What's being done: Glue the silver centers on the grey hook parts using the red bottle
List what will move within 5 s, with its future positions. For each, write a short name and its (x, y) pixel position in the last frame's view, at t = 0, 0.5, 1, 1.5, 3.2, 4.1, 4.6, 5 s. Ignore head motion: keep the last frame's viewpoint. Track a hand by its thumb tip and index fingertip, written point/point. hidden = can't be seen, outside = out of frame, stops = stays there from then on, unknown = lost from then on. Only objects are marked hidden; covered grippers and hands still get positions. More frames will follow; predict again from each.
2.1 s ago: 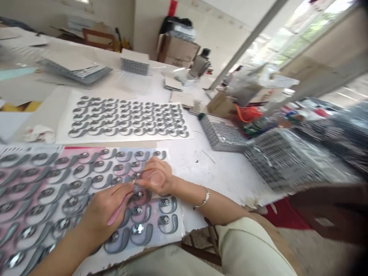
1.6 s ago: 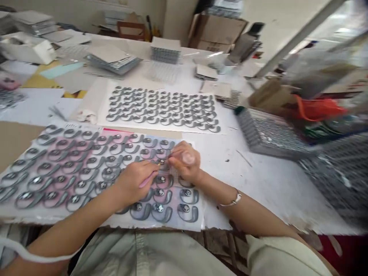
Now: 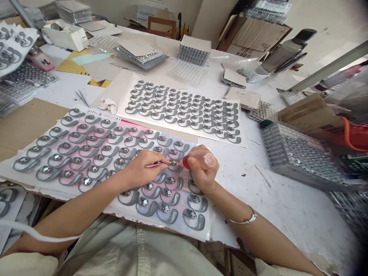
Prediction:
red glue squeeze bottle: (200, 162) (198, 161) (196, 162) (201, 161) (191, 155) (194, 169) (187, 171) (187, 172)
pink pick-up pen: (156, 165) (154, 161) (154, 161) (154, 163) (112, 151) (158, 216) stops
left hand: (165, 165)/(170, 165) (165, 164)/(169, 163) (166, 163)/(169, 163) (166, 164)/(169, 163) (134, 153)/(136, 146) (159, 207)/(168, 198) stops
right hand: (189, 157)/(188, 161) (187, 158)/(186, 162) (185, 159)/(185, 162) (189, 158)/(188, 163) (190, 147)/(193, 157) (184, 164)/(186, 171) (174, 168)/(178, 173) (174, 168)/(179, 177)

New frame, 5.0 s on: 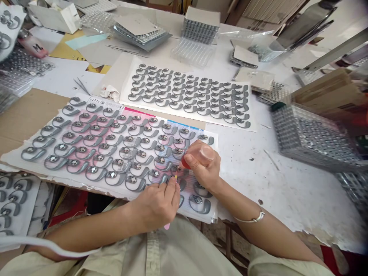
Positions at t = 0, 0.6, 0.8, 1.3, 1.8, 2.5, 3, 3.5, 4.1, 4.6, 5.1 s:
red glue squeeze bottle: (198, 157) (199, 156) (199, 156) (199, 156) (201, 157) (204, 161) (205, 164) (205, 166) (205, 168) (204, 169) (206, 165)
pink pick-up pen: (171, 202) (171, 202) (171, 202) (171, 202) (171, 201) (169, 200) (165, 195) (159, 188) (154, 178) stops
left hand: (172, 193)/(178, 185) (172, 193)/(178, 185) (171, 193)/(178, 185) (172, 192)/(178, 185) (172, 192)/(177, 184) (169, 192)/(178, 184) (165, 188)/(176, 184) (167, 179)/(179, 179) (167, 176)/(176, 175) stops
right hand: (185, 153)/(189, 163) (186, 152)/(188, 161) (187, 152)/(189, 159) (187, 152)/(190, 161) (187, 153)/(191, 161) (189, 157)/(192, 163) (188, 161)/(191, 167) (188, 164)/(192, 168) (189, 165)/(190, 167) (188, 165)/(190, 169) (190, 163)/(192, 168)

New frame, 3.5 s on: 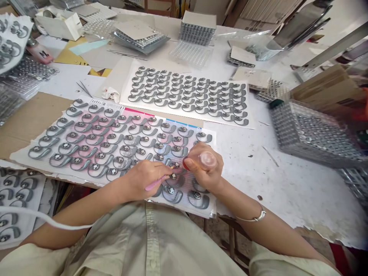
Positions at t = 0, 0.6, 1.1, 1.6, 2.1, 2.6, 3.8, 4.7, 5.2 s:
red glue squeeze bottle: (201, 160) (201, 162) (200, 163) (203, 160) (235, 144) (196, 164) stops
pink pick-up pen: (158, 182) (153, 174) (153, 174) (153, 174) (145, 187) (158, 209) stops
left hand: (165, 175)/(177, 174) (165, 171)/(174, 171) (165, 171)/(173, 171) (165, 172)/(173, 170) (160, 184)/(168, 178) (164, 199)/(170, 193) (163, 200)/(170, 193) stops
right hand: (185, 159)/(189, 162) (186, 160)/(187, 162) (185, 160)/(187, 163) (187, 158)/(189, 163) (225, 139)/(222, 146) (184, 158)/(187, 166) (179, 160)/(185, 168) (181, 159)/(186, 166) (182, 159)/(187, 165)

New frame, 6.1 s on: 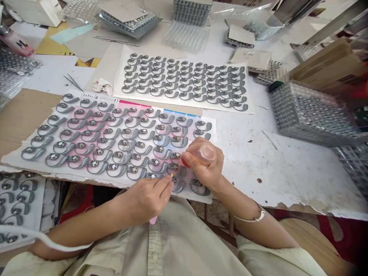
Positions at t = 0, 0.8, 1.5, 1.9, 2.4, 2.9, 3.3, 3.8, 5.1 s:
red glue squeeze bottle: (198, 156) (199, 160) (197, 162) (197, 163) (200, 158) (253, 134) (248, 149) hidden (193, 162)
pink pick-up pen: (162, 199) (158, 196) (150, 184) (148, 178) (148, 178) (142, 179) (132, 177) (142, 200) (159, 209)
left hand: (167, 192)/(173, 184) (161, 188)/(173, 183) (161, 178)/(171, 177) (163, 174)/(170, 175) (161, 176)/(170, 175) (157, 176)/(164, 171) (145, 169)/(150, 164) (153, 183)/(159, 180) (167, 199)/(172, 191)
right hand: (182, 152)/(187, 158) (181, 157)/(187, 164) (180, 158)/(185, 164) (179, 160)/(183, 165) (183, 154)/(189, 162) (260, 118)/(254, 131) (254, 137)/(247, 153) unknown

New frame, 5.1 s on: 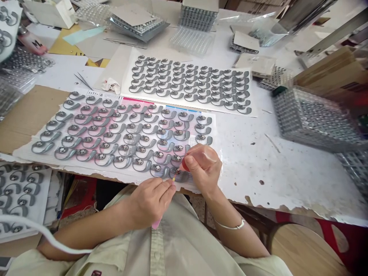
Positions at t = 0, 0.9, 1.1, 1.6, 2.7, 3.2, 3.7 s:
red glue squeeze bottle: (198, 159) (198, 159) (198, 159) (199, 159) (204, 163) (204, 165) (204, 167)
pink pick-up pen: (164, 204) (164, 205) (164, 204) (164, 204) (161, 202) (159, 200) (155, 191)
left hand: (171, 194)/(176, 187) (169, 197)/(176, 188) (170, 196)/(176, 188) (170, 195)/(176, 188) (166, 190)/(177, 189) (164, 188)/(178, 188) (166, 184)/(176, 185)
right hand: (185, 155)/(187, 160) (184, 154)/(186, 161) (184, 154)/(186, 160) (186, 154)/(187, 161) (189, 157)/(190, 165) (189, 160)/(190, 168) (188, 163)/(190, 170)

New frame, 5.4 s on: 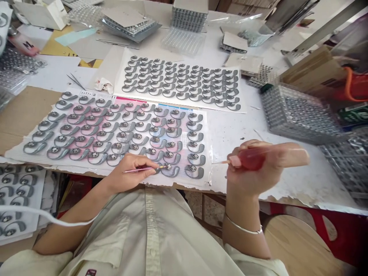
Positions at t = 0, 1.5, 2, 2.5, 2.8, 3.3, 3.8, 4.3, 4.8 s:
red glue squeeze bottle: hidden (209, 162) (188, 162) (246, 143) (237, 149) (218, 156) (216, 156) (217, 156) (229, 161)
pink pick-up pen: (141, 169) (143, 180) (138, 178) (171, 195) (180, 193) (183, 198) stops
left hand: (154, 170)/(159, 170) (155, 177)/(163, 175) (151, 175)/(158, 173) (180, 183)/(191, 182) (182, 183)/(198, 182) (189, 190)/(194, 182) (186, 190)/(193, 183) stops

